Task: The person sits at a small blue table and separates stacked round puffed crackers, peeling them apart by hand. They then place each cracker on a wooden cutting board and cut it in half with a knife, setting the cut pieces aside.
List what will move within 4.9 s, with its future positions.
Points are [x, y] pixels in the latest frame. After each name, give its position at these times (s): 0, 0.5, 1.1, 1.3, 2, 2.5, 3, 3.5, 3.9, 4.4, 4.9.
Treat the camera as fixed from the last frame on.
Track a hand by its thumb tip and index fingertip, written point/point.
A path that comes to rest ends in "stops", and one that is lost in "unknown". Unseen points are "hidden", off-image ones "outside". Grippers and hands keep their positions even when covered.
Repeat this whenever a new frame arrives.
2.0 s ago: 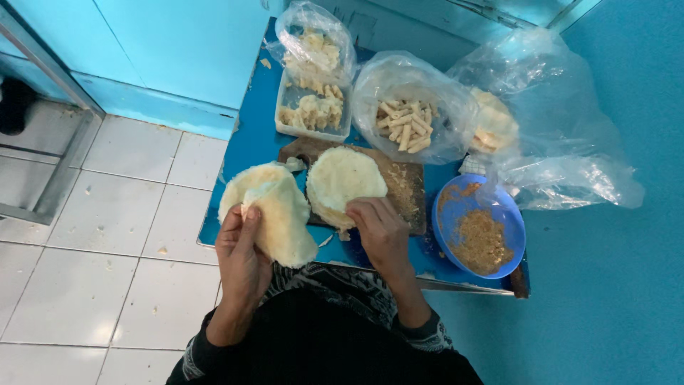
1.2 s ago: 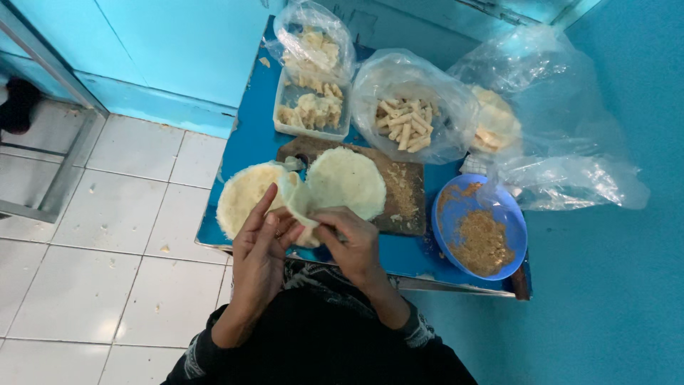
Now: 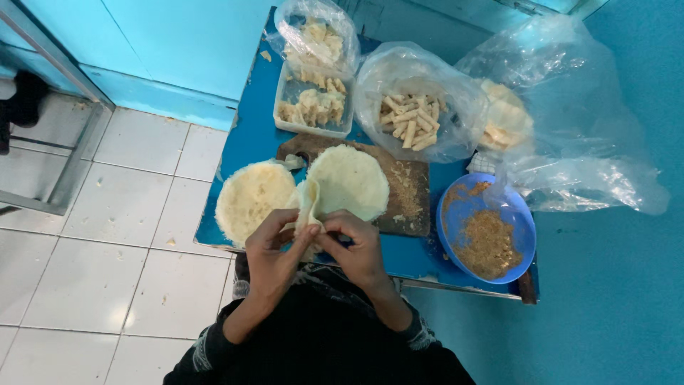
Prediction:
thin bunch of round pale cracker sheets: [308, 209] [311, 215] [312, 211] [314, 214] [320, 216] [316, 213] [286, 206] [274, 205] [279, 212] [278, 213] [279, 217]
round pale cracker sheet: hidden hidden hidden hidden hidden hidden [346, 203] [428, 189] [430, 165] [350, 181] [350, 182]
left hand: [312, 231]/[304, 212] [314, 235]/[309, 221] [313, 235]/[313, 223] [309, 235]/[310, 224] [323, 247]/[312, 225] [305, 225]/[297, 210] [264, 196]/[249, 181] [243, 192]/[226, 163] [250, 206]/[244, 177] [260, 202]/[255, 192] [259, 222]/[255, 172]
right hand: [319, 236]/[322, 229] [329, 229]/[326, 226] [329, 231]/[328, 227] [332, 225]/[331, 223] [334, 223]/[345, 216] [349, 207]/[350, 189] [367, 188]/[369, 175] [452, 181]/[452, 175] [460, 161]/[464, 142] [354, 200]/[344, 191] [352, 210]/[343, 199]

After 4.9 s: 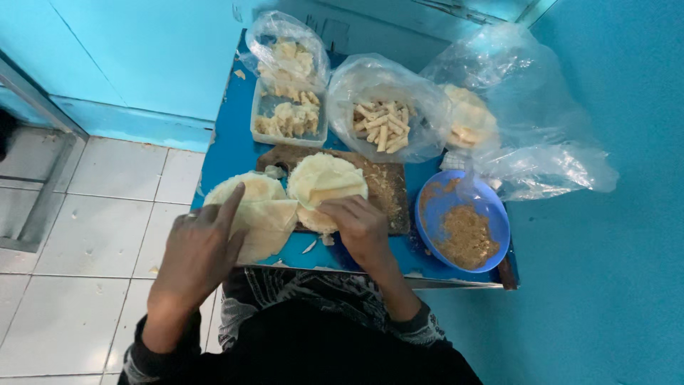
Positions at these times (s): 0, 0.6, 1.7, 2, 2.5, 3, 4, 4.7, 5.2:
thin bunch of round pale cracker sheets: [262, 227] [231, 224] [231, 224] [231, 224] [231, 224] [231, 224] [250, 218] [242, 216] [242, 216]
round pale cracker sheet: hidden hidden hidden hidden hidden hidden [299, 213] [307, 228] [328, 230]
left hand: [242, 234]/[235, 185] [319, 168]/[328, 155] [328, 239]/[326, 210] [309, 229]/[314, 217] [313, 220]/[311, 217] [312, 219]/[310, 216] [274, 219]/[264, 197] [292, 216]/[300, 215] [304, 213]/[322, 218]
right hand: [333, 215]/[323, 204] [375, 165]/[370, 155] [360, 216]/[347, 207] [356, 215]/[350, 208] [348, 219]/[345, 212] [341, 223]/[342, 217] [321, 237]/[317, 211] [318, 221]/[323, 190] [354, 234]/[364, 197]

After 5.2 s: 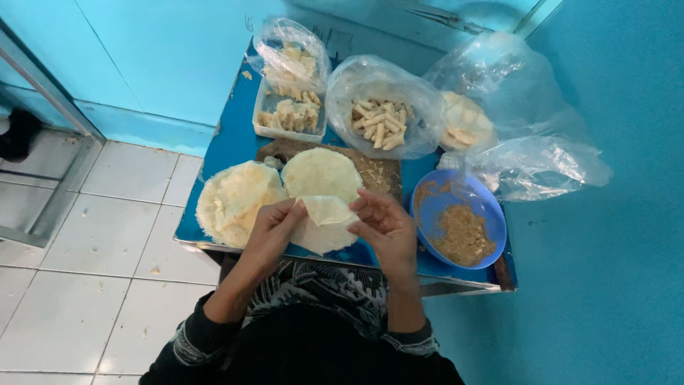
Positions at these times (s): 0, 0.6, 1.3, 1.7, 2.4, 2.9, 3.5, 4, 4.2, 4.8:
round pale cracker sheet: [324, 221] [336, 216] [334, 211] [336, 229] [340, 219] [347, 232] [341, 248] [342, 245] [337, 243] [344, 245]
left hand: [301, 203]/[319, 210] [335, 202]/[338, 209] [315, 193]/[333, 192] [321, 219]/[338, 214] [322, 225]/[328, 195] [335, 235]/[334, 225] [328, 239]/[329, 238] [315, 227]/[321, 228] [314, 229]/[314, 228] [332, 249]/[324, 241]
right hand: [349, 225]/[360, 189] [364, 198]/[357, 185] [348, 239]/[339, 232] [357, 216]/[368, 173] [353, 219]/[365, 180] [350, 232]/[371, 196] [353, 238]/[364, 204] [361, 230]/[362, 203] [324, 257]/[354, 207] [344, 242]/[366, 206]

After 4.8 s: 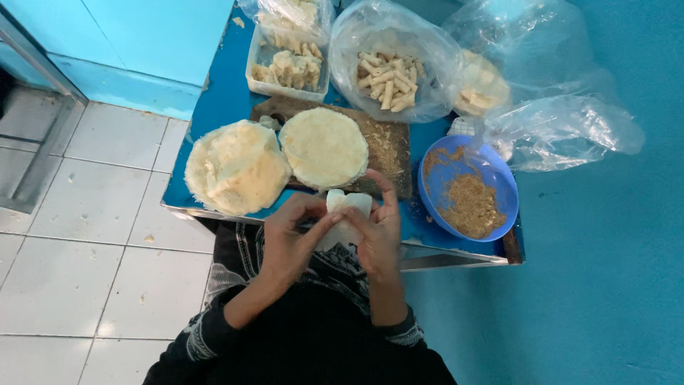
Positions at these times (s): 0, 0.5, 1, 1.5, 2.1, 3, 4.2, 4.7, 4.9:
round pale cracker sheet: [346, 214] [342, 215] [350, 216] [349, 216] [358, 206] [327, 203] [327, 212] stops
left hand: [334, 218]/[325, 209] [311, 205]/[312, 206] [329, 217]/[324, 212] [324, 224]/[334, 211] [322, 214]/[320, 215] [325, 205]/[324, 193] [324, 214]/[319, 177] [321, 214]/[318, 175] [321, 215]/[321, 181]
right hand: [346, 210]/[370, 173] [351, 208]/[375, 174] [353, 207]/[374, 174] [358, 206]/[373, 173] [370, 194]/[385, 169] [335, 208]/[341, 194] [336, 201]/[344, 194] [340, 200]/[344, 195] [352, 194]/[347, 194]

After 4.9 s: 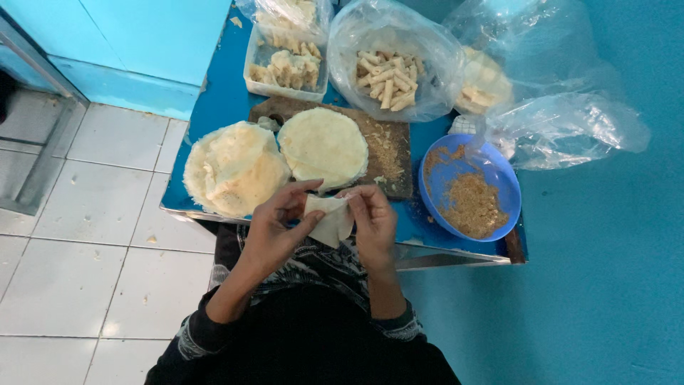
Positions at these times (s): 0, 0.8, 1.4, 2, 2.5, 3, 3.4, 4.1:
round pale cracker sheet: [328, 218] [334, 118] [324, 150] [322, 149] [319, 149] [318, 146] [322, 147] [325, 150]
left hand: [321, 216]/[320, 182] [320, 110]/[314, 95] [302, 163]/[299, 158] [301, 177]/[304, 169] [307, 179]/[307, 175] [306, 181]/[308, 173] [314, 178]/[310, 172] [320, 165]/[320, 141]
right hand: [352, 195]/[347, 194] [373, 115]/[369, 103] [346, 173]/[348, 164] [345, 174]/[346, 167] [343, 175]/[344, 171] [345, 180]/[344, 170] [354, 152]/[362, 150] [357, 141]/[368, 140]

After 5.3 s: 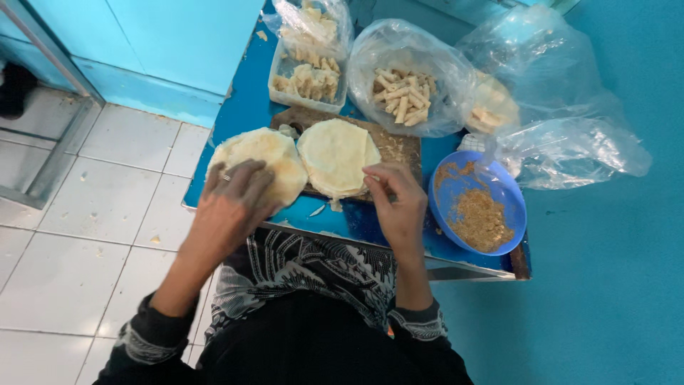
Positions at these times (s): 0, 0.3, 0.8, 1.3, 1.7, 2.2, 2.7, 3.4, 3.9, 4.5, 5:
thin bunch of round pale cracker sheets: [262, 166] [264, 177] [229, 148] [313, 187] [341, 184] [336, 207] [311, 194] [266, 176] [271, 174] [252, 173] [252, 173]
round pale cracker sheet: hidden hidden hidden hidden hidden hidden [369, 194] [330, 148] [335, 154] stops
left hand: [278, 205]/[269, 175] [259, 190]/[261, 170] [209, 141]/[213, 142] [296, 186]/[302, 180] [336, 202]/[337, 192] [317, 205]/[321, 199] [274, 174]/[278, 172] [257, 166]/[245, 151] [269, 164]/[277, 142] [303, 182]/[320, 164] [257, 177]/[246, 163]
right hand: [369, 178]/[369, 169] [363, 198]/[365, 188] [363, 216]/[363, 208] [330, 218]/[341, 195] [345, 200]/[353, 190] [358, 215]/[357, 207] [401, 201]/[399, 187] [352, 148]/[369, 112] [360, 140]/[366, 111] [364, 150]/[361, 139] [356, 182]/[355, 169]

